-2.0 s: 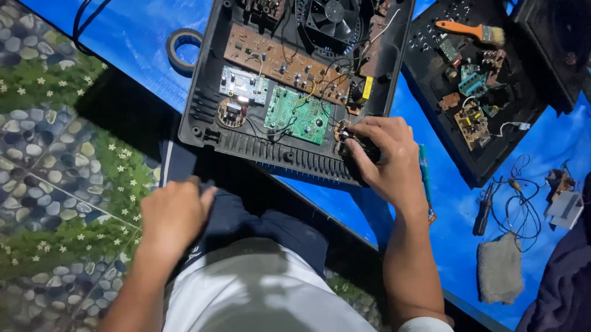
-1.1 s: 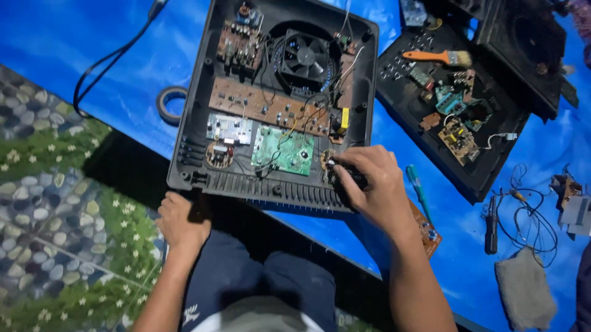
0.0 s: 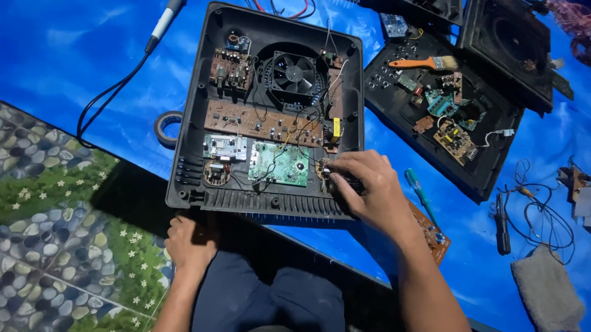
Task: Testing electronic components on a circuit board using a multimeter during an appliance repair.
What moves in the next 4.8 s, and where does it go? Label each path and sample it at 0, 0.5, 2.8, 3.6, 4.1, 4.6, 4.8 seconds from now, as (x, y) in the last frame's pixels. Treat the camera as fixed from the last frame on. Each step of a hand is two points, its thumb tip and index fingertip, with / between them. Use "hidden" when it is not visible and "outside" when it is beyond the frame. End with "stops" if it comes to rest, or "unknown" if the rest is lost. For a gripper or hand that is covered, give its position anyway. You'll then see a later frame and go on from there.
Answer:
left hand: (207, 241)/(184, 226) (207, 238)/(184, 227) (197, 239)/(209, 256) (201, 243)/(211, 254) (227, 265)/(202, 258) (236, 268)/(199, 261) (235, 268)/(184, 254)

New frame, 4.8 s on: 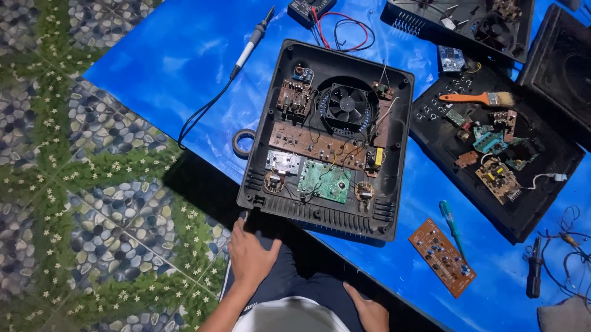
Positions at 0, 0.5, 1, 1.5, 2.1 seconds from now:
right hand: (347, 285)/(349, 307) (343, 304)/(371, 307) (387, 275)/(380, 240) (302, 199)/(307, 158) (293, 192)/(301, 159)

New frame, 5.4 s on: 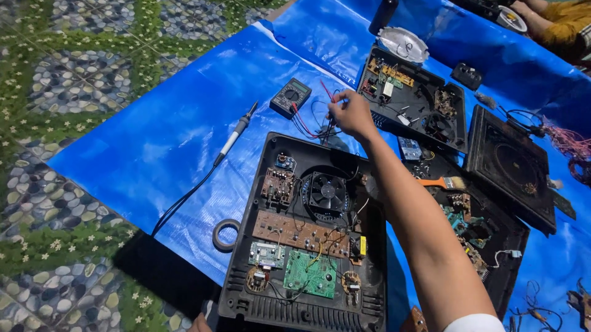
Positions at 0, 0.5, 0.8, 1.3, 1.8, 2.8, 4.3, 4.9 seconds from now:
red multimeter probe with lead: (314, 135) (317, 133) (308, 121) (270, 151) (258, 160) (235, 227) (210, 204) (256, 163)
black multimeter probe with lead: (328, 132) (331, 113) (330, 134) hidden hidden hidden (299, 136) (290, 187)
right hand: (328, 108)/(332, 105) (363, 56)/(366, 55) (390, 22)/(392, 24) (351, 37)/(344, 43) (318, 65)/(320, 66) (286, 103)/(292, 100) (294, 77)/(298, 68) (270, 212)/(262, 204)

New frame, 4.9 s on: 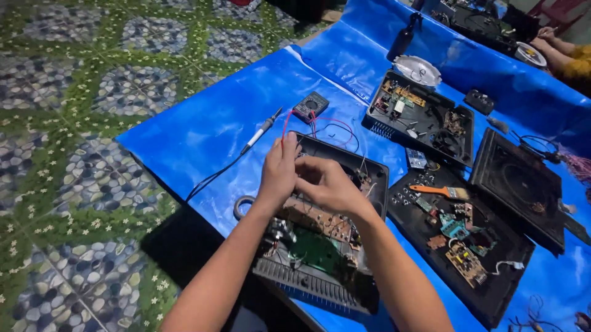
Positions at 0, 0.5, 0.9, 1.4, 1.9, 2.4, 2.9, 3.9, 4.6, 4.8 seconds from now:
red multimeter probe with lead: (284, 145) (279, 149) (280, 153) (280, 156) (279, 157) (282, 161) (282, 160) (293, 149) (293, 150) (299, 146)
black multimeter probe with lead: (309, 172) (330, 146) (327, 152) (319, 154) (321, 153) (324, 153) (325, 153) (334, 151) (361, 146) (378, 159)
left hand: (294, 134)/(299, 139) (264, 115)/(275, 134) (269, 126)/(276, 136) (280, 129)/(276, 150) (283, 135)/(274, 156) (286, 140)/(276, 160) (284, 141)/(278, 161) (302, 133)/(291, 152) (293, 129)/(289, 147) (302, 127)/(297, 142)
right hand: (291, 181)/(286, 175) (319, 155)/(317, 152) (317, 155)/(315, 158) (315, 158)/(312, 156) (315, 157)/(313, 155) (318, 155)/(317, 158) (321, 154)/(320, 156) (331, 151)/(330, 152) (354, 150)/(352, 149) (375, 161)/(373, 160)

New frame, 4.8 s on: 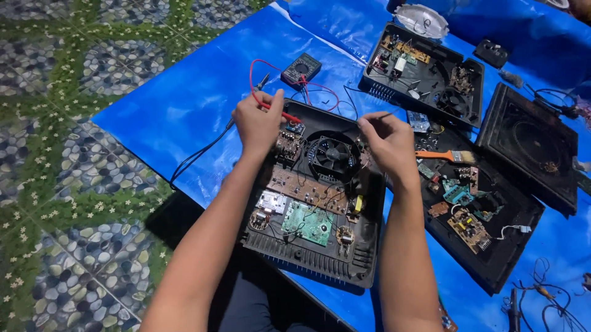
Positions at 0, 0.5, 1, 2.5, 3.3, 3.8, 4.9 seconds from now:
red multimeter probe with lead: (280, 113) (287, 109) (263, 114) (234, 147) (235, 162) stops
black multimeter probe with lead: (369, 120) (375, 122) (392, 119) (298, 144) (278, 157) stops
left hand: (281, 92)/(278, 109) (286, 86)/(284, 101) (258, 91)/(258, 106) (235, 122)/(233, 144) (236, 141)/(229, 169) stops
right hand: (362, 123)/(361, 121) (371, 122)/(370, 121) (393, 117)/(391, 116) (291, 150)/(290, 146) (276, 162)/(273, 161) stops

